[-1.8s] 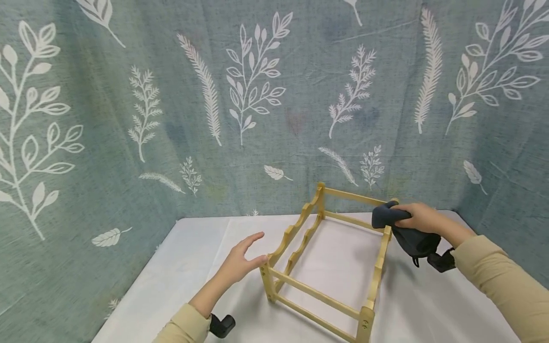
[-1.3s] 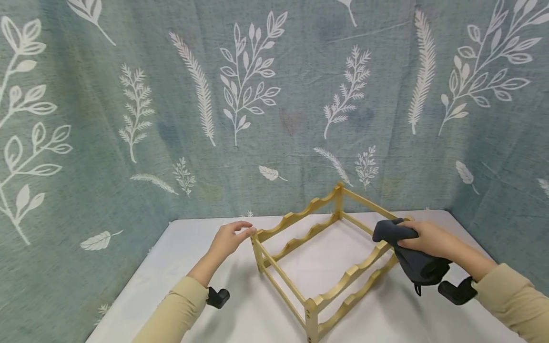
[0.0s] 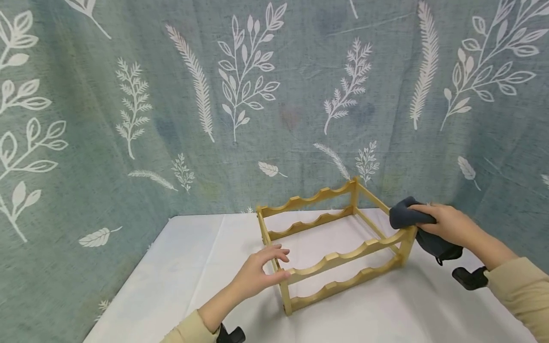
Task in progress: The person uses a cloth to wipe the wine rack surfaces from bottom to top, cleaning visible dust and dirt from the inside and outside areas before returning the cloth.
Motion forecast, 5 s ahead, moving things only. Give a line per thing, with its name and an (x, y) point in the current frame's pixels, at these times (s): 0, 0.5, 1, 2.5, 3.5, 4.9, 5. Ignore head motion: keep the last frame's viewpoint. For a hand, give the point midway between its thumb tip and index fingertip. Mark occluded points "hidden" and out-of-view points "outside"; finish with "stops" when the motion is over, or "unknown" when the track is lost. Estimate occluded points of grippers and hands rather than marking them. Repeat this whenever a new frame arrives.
wooden wine rack: (333, 244) (334, 232) stops
dark gray cloth: (424, 227) (420, 237) (419, 237) (293, 289) (312, 294) (359, 297) (366, 298)
left hand: (279, 268) (261, 239) stops
right hand: (401, 218) (396, 224) (395, 223) (275, 279) (290, 285) (336, 282) (344, 282)

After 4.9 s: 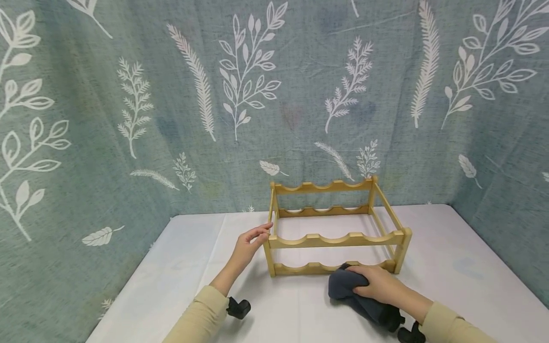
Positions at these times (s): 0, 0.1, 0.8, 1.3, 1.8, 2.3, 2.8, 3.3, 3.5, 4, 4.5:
dark gray cloth: (360, 294) (368, 296) (412, 298) (344, 288) (292, 287) (320, 287) (360, 289) (396, 293) (410, 296) (420, 298) (437, 263)
right hand: (338, 280) (345, 280) (386, 282) (322, 280) (273, 278) (300, 279) (341, 279) (379, 281) (389, 284) (395, 286) (414, 255)

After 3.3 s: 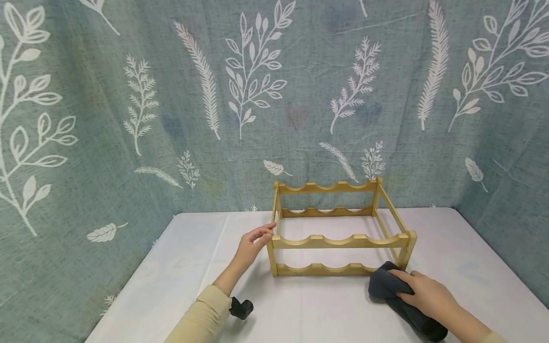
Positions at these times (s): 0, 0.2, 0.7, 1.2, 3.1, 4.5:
dark gray cloth: (401, 296) (414, 299) (424, 302) (443, 267) (433, 297) (401, 265)
right hand: (382, 284) (393, 287) (399, 289) (420, 258) (407, 280) (380, 253)

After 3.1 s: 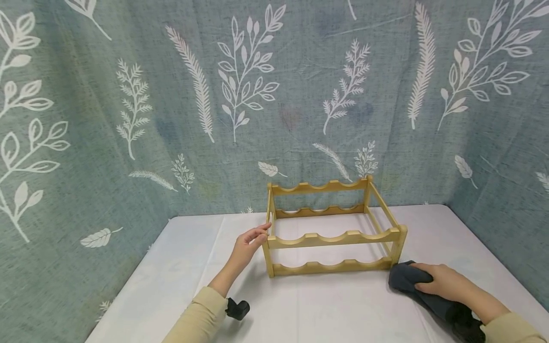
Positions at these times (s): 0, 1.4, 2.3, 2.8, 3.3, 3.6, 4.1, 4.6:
dark gray cloth: (425, 293) (394, 261) (300, 268) (292, 268) (334, 264) (364, 265) (413, 269) (399, 266)
right hand: (400, 277) (374, 251) (282, 264) (272, 261) (316, 257) (345, 257) (393, 258) (380, 257)

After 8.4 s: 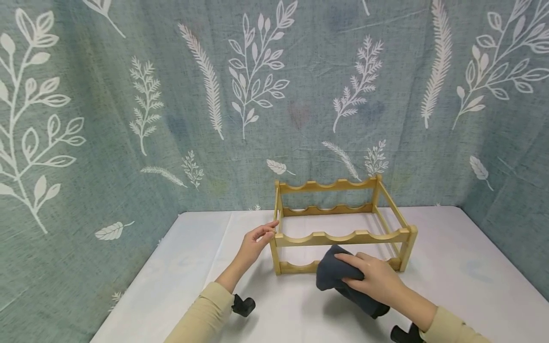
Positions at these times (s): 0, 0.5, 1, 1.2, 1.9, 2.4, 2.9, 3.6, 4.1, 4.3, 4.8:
wooden wine rack: (340, 227) (339, 227) (340, 227) (340, 227) (339, 226) (339, 226) (339, 231) (343, 256) (345, 267) stops
dark gray cloth: (347, 278) (291, 267) (290, 276) (292, 286) (292, 285) (299, 284) (344, 220) (342, 215) (329, 230) (327, 234) (319, 240)
left hand: (266, 233) (266, 233) (265, 233) (265, 233) (266, 232) (267, 235) (267, 241) (262, 267) (258, 281) (257, 266) (272, 235)
right hand: (328, 267) (275, 258) (271, 268) (274, 275) (272, 274) (280, 272) (326, 209) (322, 205) (309, 222) (306, 225) (298, 234)

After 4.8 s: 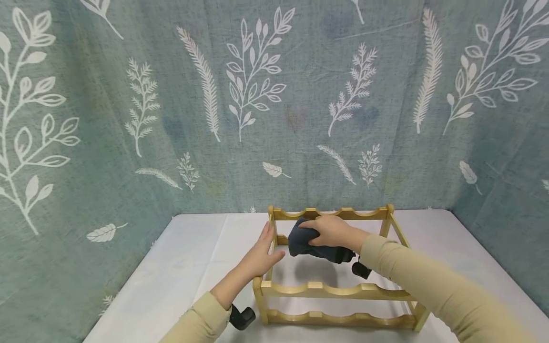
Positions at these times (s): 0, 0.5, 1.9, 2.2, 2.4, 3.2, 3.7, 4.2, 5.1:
dark gray cloth: (315, 242) (296, 249) (355, 248) (365, 249) (373, 251) (302, 251) (346, 245) (376, 251) (304, 225)
right hand: (293, 235) (276, 245) (340, 241) unknown

